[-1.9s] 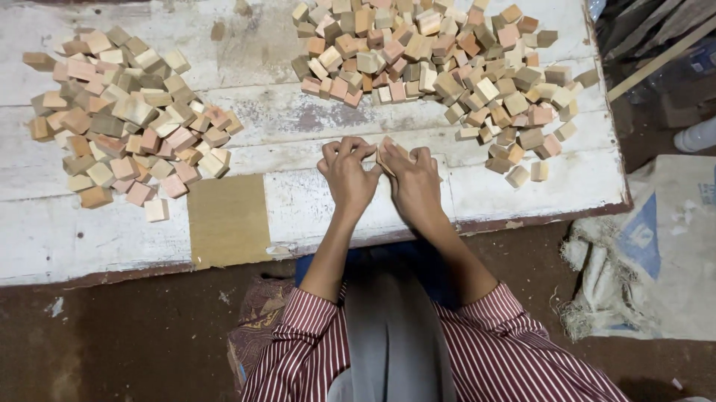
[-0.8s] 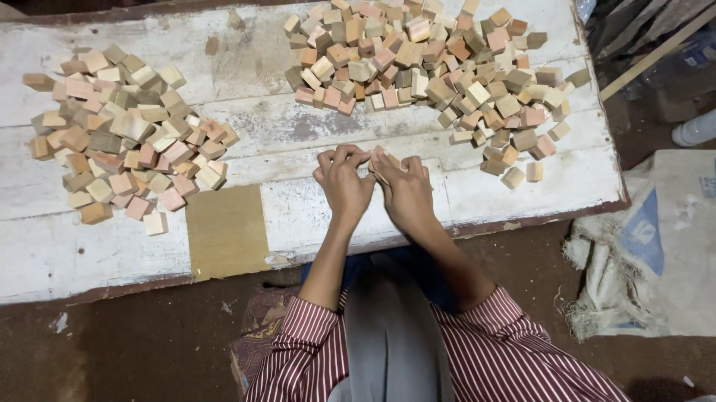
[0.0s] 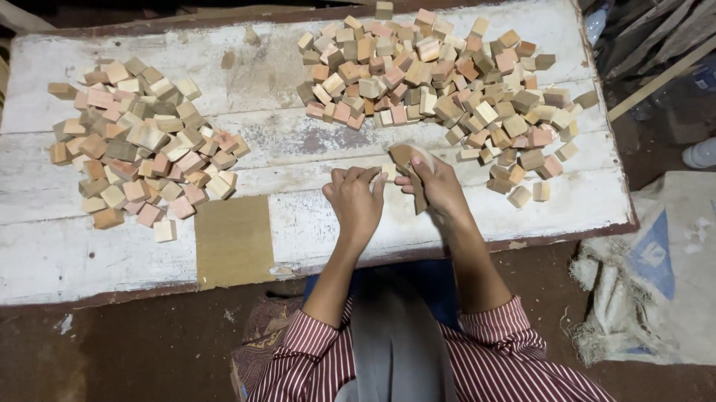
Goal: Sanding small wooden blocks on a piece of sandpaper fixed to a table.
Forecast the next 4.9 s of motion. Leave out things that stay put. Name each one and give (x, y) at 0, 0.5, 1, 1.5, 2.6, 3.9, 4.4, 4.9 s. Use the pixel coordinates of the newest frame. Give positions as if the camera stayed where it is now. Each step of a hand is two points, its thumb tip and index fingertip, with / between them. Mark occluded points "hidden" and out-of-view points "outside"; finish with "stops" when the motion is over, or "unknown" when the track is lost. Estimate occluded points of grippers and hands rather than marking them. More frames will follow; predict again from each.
folded piece of brown sandpaper: (411, 171) (412, 180) (426, 181) (417, 185) (391, 188) (394, 201) (389, 188) (394, 201)
left hand: (385, 177)/(378, 172) (390, 189)/(381, 186) (390, 177)/(381, 170) (391, 200)/(380, 177) (387, 196)/(381, 181) stops
right hand: (413, 157)/(409, 153) (413, 166)/(406, 165) (430, 166)/(422, 163) (415, 182)/(409, 160) (384, 186)/(383, 170) (395, 204)/(390, 187) (383, 184)/(382, 169) (391, 199)/(386, 184)

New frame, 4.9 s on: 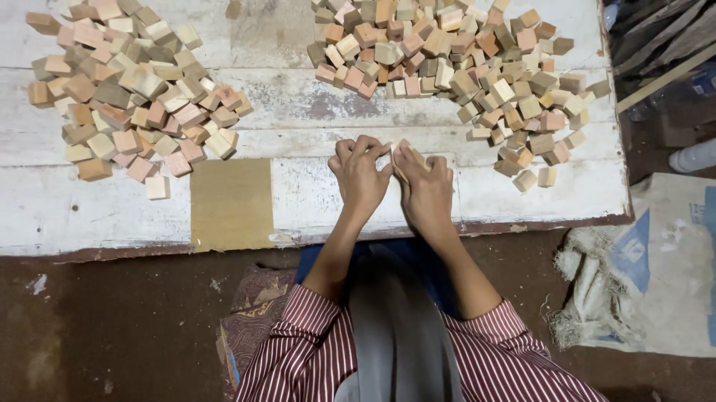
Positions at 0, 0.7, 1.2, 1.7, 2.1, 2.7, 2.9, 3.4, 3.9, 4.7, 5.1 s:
folded piece of brown sandpaper: (401, 174) (397, 164) (400, 179) (398, 158) (398, 167) (398, 160) (400, 179) (396, 160) (398, 179) (399, 164) (398, 164)
right hand: (398, 172)/(394, 156) (394, 161)/(391, 146) (396, 176)/(395, 164) (393, 154)/(392, 140) (397, 162)/(394, 146) (395, 156)/(394, 140) (399, 181)/(397, 164) (389, 153)/(390, 141) (394, 177)/(396, 161) (393, 163)/(394, 146) (392, 162)/(395, 145)

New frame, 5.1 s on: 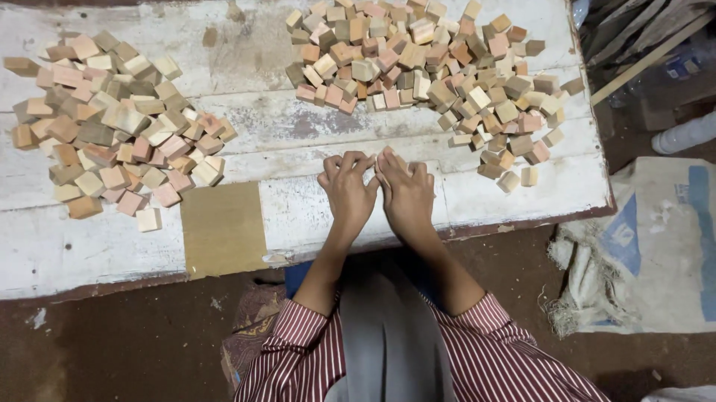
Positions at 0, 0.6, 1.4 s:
right hand: (377, 175)/(379, 158) (380, 189)/(381, 172) (378, 191)/(380, 176)

